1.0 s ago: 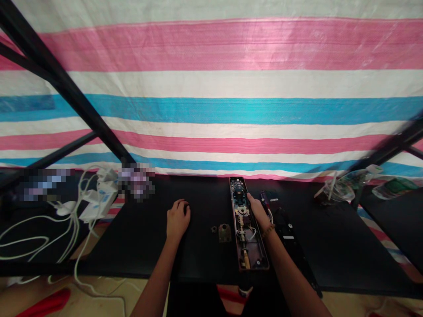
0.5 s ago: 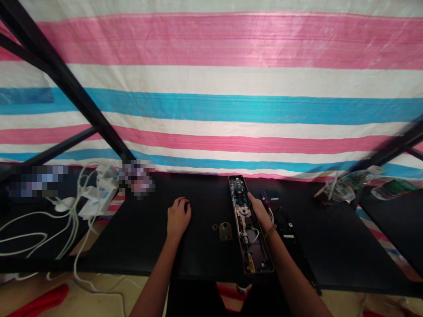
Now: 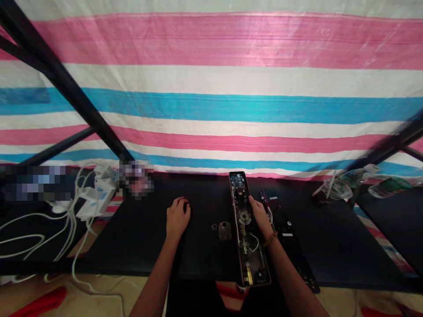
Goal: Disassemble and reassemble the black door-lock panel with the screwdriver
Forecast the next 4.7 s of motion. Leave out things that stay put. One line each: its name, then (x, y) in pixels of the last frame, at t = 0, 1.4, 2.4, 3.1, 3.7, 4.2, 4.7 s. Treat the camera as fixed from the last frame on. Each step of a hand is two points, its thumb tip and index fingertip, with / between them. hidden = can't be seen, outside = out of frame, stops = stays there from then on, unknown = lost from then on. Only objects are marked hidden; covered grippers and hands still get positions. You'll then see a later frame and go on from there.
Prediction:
left hand: (188, 204)/(188, 202) (188, 205)/(188, 203) (188, 205)/(188, 203) (187, 205)/(188, 203) (170, 195)/(168, 191) (162, 187)/(160, 183) (184, 209)/(184, 206)

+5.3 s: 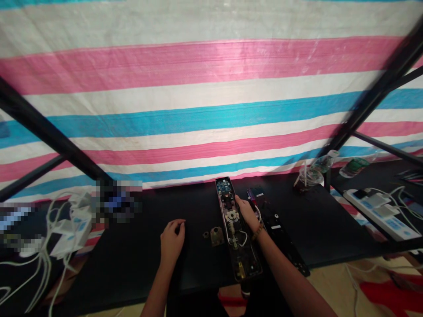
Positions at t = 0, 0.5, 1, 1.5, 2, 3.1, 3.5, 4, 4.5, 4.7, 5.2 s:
brass metal bracket plate: (217, 236) (217, 236) (218, 235) (220, 234) (222, 233) (242, 223) (238, 223) stops
small metal ring: (206, 235) (207, 233) (234, 220) (233, 220) (233, 220) hidden hidden hidden hidden hidden hidden
left hand: (182, 222)/(185, 222) (206, 234)/(207, 230) (231, 223)/(231, 219) (231, 225)/(228, 213) (217, 230)/(217, 225) (235, 222)/(236, 216) (236, 231)/(221, 217) (233, 232)/(222, 218) stops
right hand: (235, 195)/(236, 207) (238, 197)/(236, 207) (239, 200)/(235, 208) (239, 200)/(234, 207) (243, 199)/(238, 202) (250, 187)/(244, 184) (235, 190)/(233, 192) (233, 191)/(233, 194) (233, 190)/(231, 191) (229, 191)/(226, 190) (220, 192)/(220, 194)

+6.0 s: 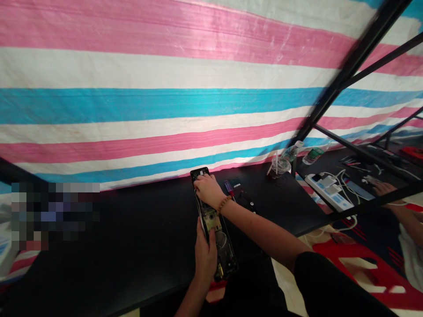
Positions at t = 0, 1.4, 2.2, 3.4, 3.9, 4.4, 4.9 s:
right hand: (197, 190)/(196, 192) (205, 209)/(202, 211) stops

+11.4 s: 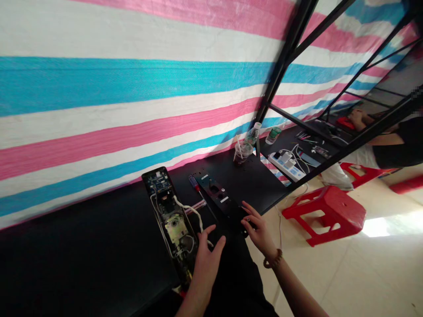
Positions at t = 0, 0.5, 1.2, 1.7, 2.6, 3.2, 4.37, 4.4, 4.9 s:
black door-lock panel body: (173, 227) (173, 227) (173, 227) (173, 227) (173, 227) (170, 236) stops
black metal back plate: (223, 203) (221, 209) (218, 203) (173, 234) stops
left hand: (222, 235)/(214, 228) (203, 227)/(203, 217) (143, 208)/(152, 202) (161, 217)/(161, 210) (162, 219)/(156, 209) (166, 219)/(154, 208) (168, 223)/(156, 211) (168, 223)/(156, 211) (168, 228)/(158, 215)
right hand: (243, 219)/(241, 225) (237, 228)/(234, 211) (255, 245)/(247, 250) (232, 274)/(222, 283) (199, 260)/(191, 263) (191, 282)/(187, 267) (191, 277)/(186, 276) stops

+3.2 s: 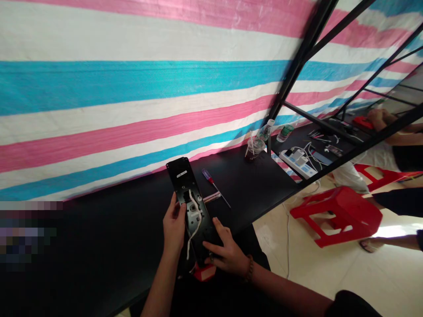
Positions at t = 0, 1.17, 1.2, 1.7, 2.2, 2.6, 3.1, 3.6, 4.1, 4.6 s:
screwdriver with red and purple handle: (215, 186) (215, 186) (215, 186) (215, 186) (215, 186) (215, 186) (214, 186) (223, 178) (228, 187) (226, 195)
left hand: (186, 203)/(175, 194) (188, 207)/(177, 196) (188, 207)/(177, 196) (188, 211)/(178, 200) (188, 210)/(178, 200) (189, 216)/(180, 205) (148, 227)/(148, 222) (146, 225)/(147, 220) (148, 223)/(147, 221) (149, 224)/(149, 223)
right hand: (207, 260)/(204, 247) (208, 254)/(204, 252) (208, 254)/(204, 252) (208, 255)/(203, 251) (205, 278)/(203, 235) (198, 208)/(192, 201) (217, 186)/(221, 184) (221, 178)/(223, 183) (230, 188)/(227, 190) (231, 194)/(227, 198)

